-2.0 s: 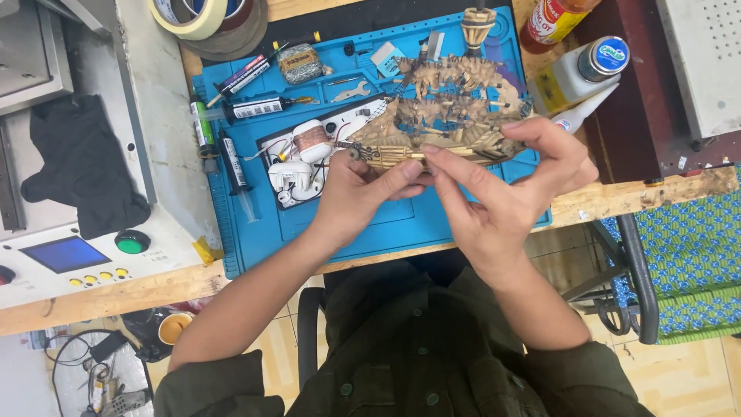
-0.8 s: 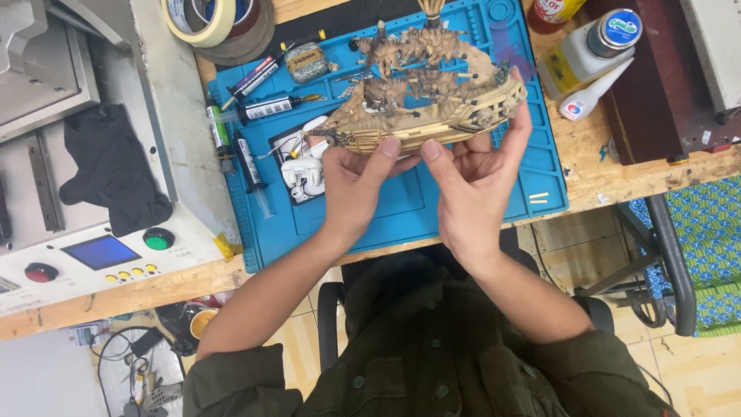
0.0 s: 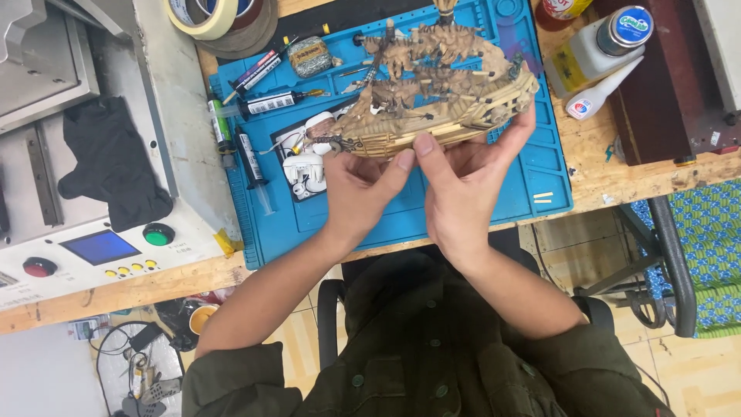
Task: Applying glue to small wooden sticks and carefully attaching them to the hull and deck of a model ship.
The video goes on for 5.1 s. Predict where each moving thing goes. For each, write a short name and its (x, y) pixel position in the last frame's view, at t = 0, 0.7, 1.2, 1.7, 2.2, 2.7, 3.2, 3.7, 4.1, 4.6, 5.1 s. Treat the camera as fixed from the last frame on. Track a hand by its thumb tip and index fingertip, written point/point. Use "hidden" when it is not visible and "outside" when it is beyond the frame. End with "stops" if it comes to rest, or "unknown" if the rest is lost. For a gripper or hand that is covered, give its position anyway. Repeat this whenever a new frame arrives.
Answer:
wooden model ship: (438, 98) (440, 98) (432, 100) (424, 100) (427, 100) (425, 99) (421, 100) (396, 113) (412, 108) stops
small pale wooden stick: (408, 138) (411, 136) (405, 139) (405, 137) (407, 138) (407, 136) (404, 137) (429, 144) (548, 184) stops
left hand: (409, 153)/(377, 190) (415, 156)/(399, 184) (401, 149)/(368, 194) (398, 148)/(372, 196) (400, 149)/(374, 196) (397, 144)/(366, 175) (391, 142)/(368, 191) (377, 154)/(340, 192) (397, 141)/(383, 188) (399, 143)/(396, 184) (396, 139)/(379, 188)
right hand: (422, 136)/(518, 87) (427, 135)/(517, 96) (420, 140)/(515, 94) (427, 142)/(515, 91) (429, 144)/(521, 90) (429, 142)/(528, 86) (425, 143)/(431, 137) (449, 153)/(454, 158) (555, 177)/(562, 174) (559, 179)/(565, 169) (540, 190)/(553, 186)

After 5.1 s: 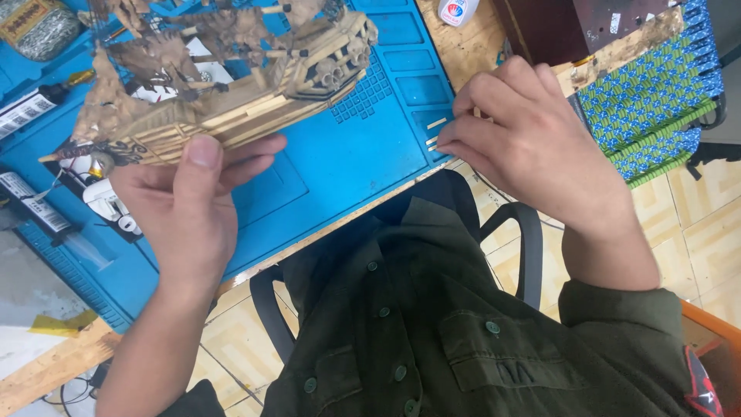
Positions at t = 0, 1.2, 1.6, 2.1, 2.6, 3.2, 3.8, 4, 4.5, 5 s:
wooden model ship: (220, 81) (217, 66) (229, 65) (231, 64) (279, 70) (279, 77) (255, 55) (260, 57) (249, 55) (253, 58)
small pale wooden stick: (434, 140) (398, 228) (400, 242) (417, 254) (328, 179) (228, 154) (259, 121) (259, 124) (243, 122) (245, 123)
left hand: (213, 142)/(225, 211) (199, 136)/(229, 198) (213, 140)/(232, 206) (218, 141)/(228, 207) (253, 153)/(261, 217) (259, 154)/(227, 219) (244, 143)/(245, 125) (244, 150)/(237, 123) (246, 149)/(246, 134) (253, 148)/(253, 132)
right hand: (435, 142)/(449, 133) (416, 238)/(415, 225) (412, 245)/(418, 232) (431, 245)/(423, 236) (347, 160)/(344, 167) (256, 139)/(238, 136) (275, 134)/(334, 23) (274, 133)/(337, 24) (248, 131)/(328, 13) (242, 140)/(333, 24)

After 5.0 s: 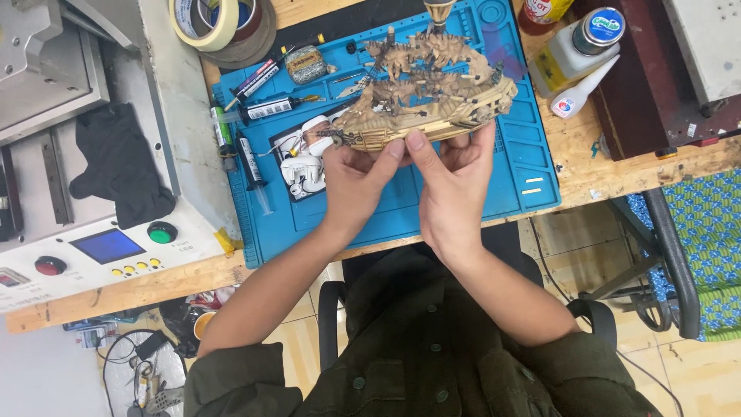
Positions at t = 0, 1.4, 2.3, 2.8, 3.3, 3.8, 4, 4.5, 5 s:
wooden model ship: (426, 95) (426, 104) (423, 100) (422, 100) (419, 98) (405, 93) (404, 93) (401, 92) (420, 150)
small pale wooden stick: (402, 133) (401, 139) (399, 136) (397, 136) (393, 136) (390, 129) (390, 129) (387, 126) hidden
left hand: (403, 148)/(403, 141) (400, 146)/(398, 165) (396, 139)/(397, 162) (395, 139)/(402, 151) (391, 139)/(401, 139) (381, 138)/(391, 138) (381, 138)/(390, 141) (378, 137)/(385, 138) (373, 159)/(369, 153)
right hand: (405, 136)/(478, 88) (408, 139)/(479, 96) (410, 143)/(473, 105) (404, 139)/(475, 98) (401, 137)/(476, 89) (397, 139)/(467, 82) (398, 139)/(468, 83) (396, 140)/(461, 85) (396, 182)/(439, 125)

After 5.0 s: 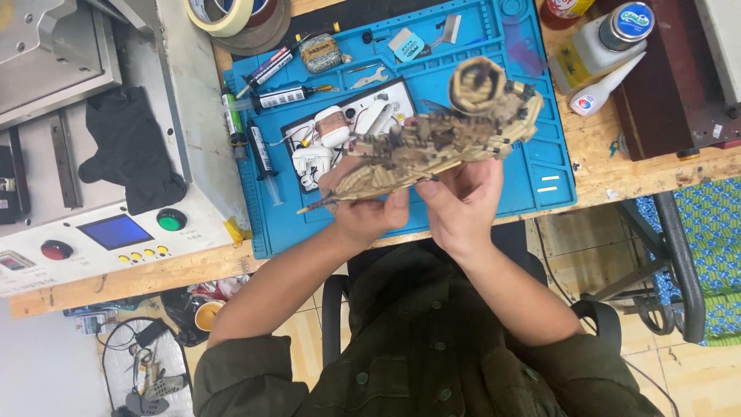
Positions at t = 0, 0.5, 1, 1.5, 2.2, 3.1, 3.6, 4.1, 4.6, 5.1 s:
wooden model ship: (438, 145) (439, 135) (434, 117) (425, 98) (414, 85) (412, 83) (415, 80) (402, 85) (396, 81) (401, 75)
small pale wooden stick: hidden hidden hidden hidden hidden (391, 124) (395, 120) (551, 188) (542, 190) (542, 190)
left hand: (390, 153)/(385, 146) (400, 165)/(385, 156) (403, 159)/(393, 139) (390, 154)/(384, 136) (393, 130)/(400, 125) (383, 135)/(380, 144) (391, 126)/(402, 145) (386, 118)/(373, 167) (377, 116)/(371, 160) (381, 111)/(378, 159)
right hand: (412, 176)/(458, 120) (413, 168)/(461, 119) (416, 151)/(475, 102) (423, 147)/(485, 85) (412, 147)/(478, 80) (412, 118)/(407, 119) (416, 116)/(408, 113) (562, 181)/(570, 181) (567, 181)/(577, 175) (553, 175)/(563, 170)

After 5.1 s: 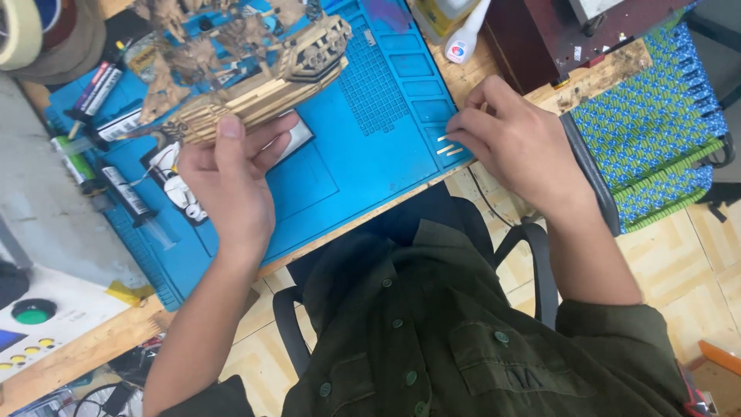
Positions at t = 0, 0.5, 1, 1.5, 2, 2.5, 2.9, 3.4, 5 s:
wooden model ship: (243, 72) (138, 25) (160, 40) (192, 36) (227, 48) (202, 45) (194, 42) (216, 41) (182, 74)
small pale wooden stick: (443, 138) (439, 127) (212, 83) (196, 102) (193, 99) (213, 101) (213, 96) (222, 98) hidden
left hand: (233, 121)/(256, 173) (155, 79)/(213, 112) (164, 97)/(212, 110) (204, 111)/(223, 156) (231, 119)/(248, 135) (203, 116)/(215, 121) (205, 110)/(234, 99) (231, 113)/(251, 173) (169, 120)/(182, 104)
right hand: (450, 134)/(458, 127) (450, 131)/(456, 117) (240, 92)/(216, 77) (210, 77)/(183, 76) (201, 77)/(181, 75) (232, 40)/(247, 17) (209, 83)/outside (211, 81)/outside unknown

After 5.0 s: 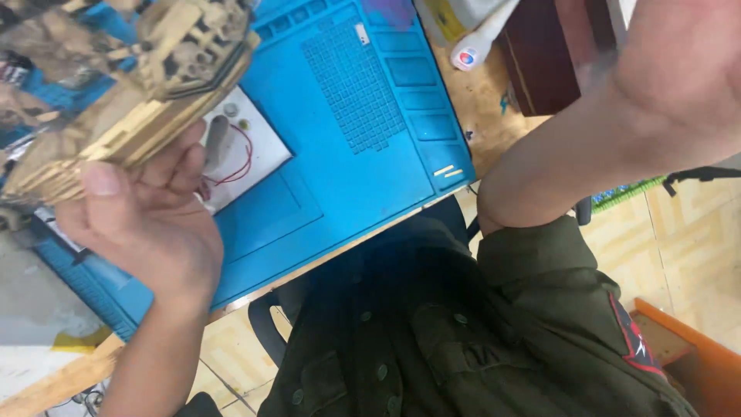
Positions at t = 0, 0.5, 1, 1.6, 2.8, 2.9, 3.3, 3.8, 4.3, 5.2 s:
wooden model ship: (116, 87) (135, 74) (49, 60) (172, 60) (212, 70) (213, 69) (212, 68) (224, 61) (218, 63) (202, 54)
small pale wooden stick: hidden hidden hidden (195, 126) (222, 137) (222, 137) (220, 138) (226, 128) (219, 134) (206, 127)
left hand: (106, 164)/(121, 121) (108, 170)/(135, 104) (82, 158)/(142, 129) (173, 153)/(179, 118) (222, 160)/(213, 139) (222, 160)/(211, 141) (218, 162)/(210, 144) (222, 159)/(225, 147) (205, 155)/(219, 142) (208, 148)/(219, 119)

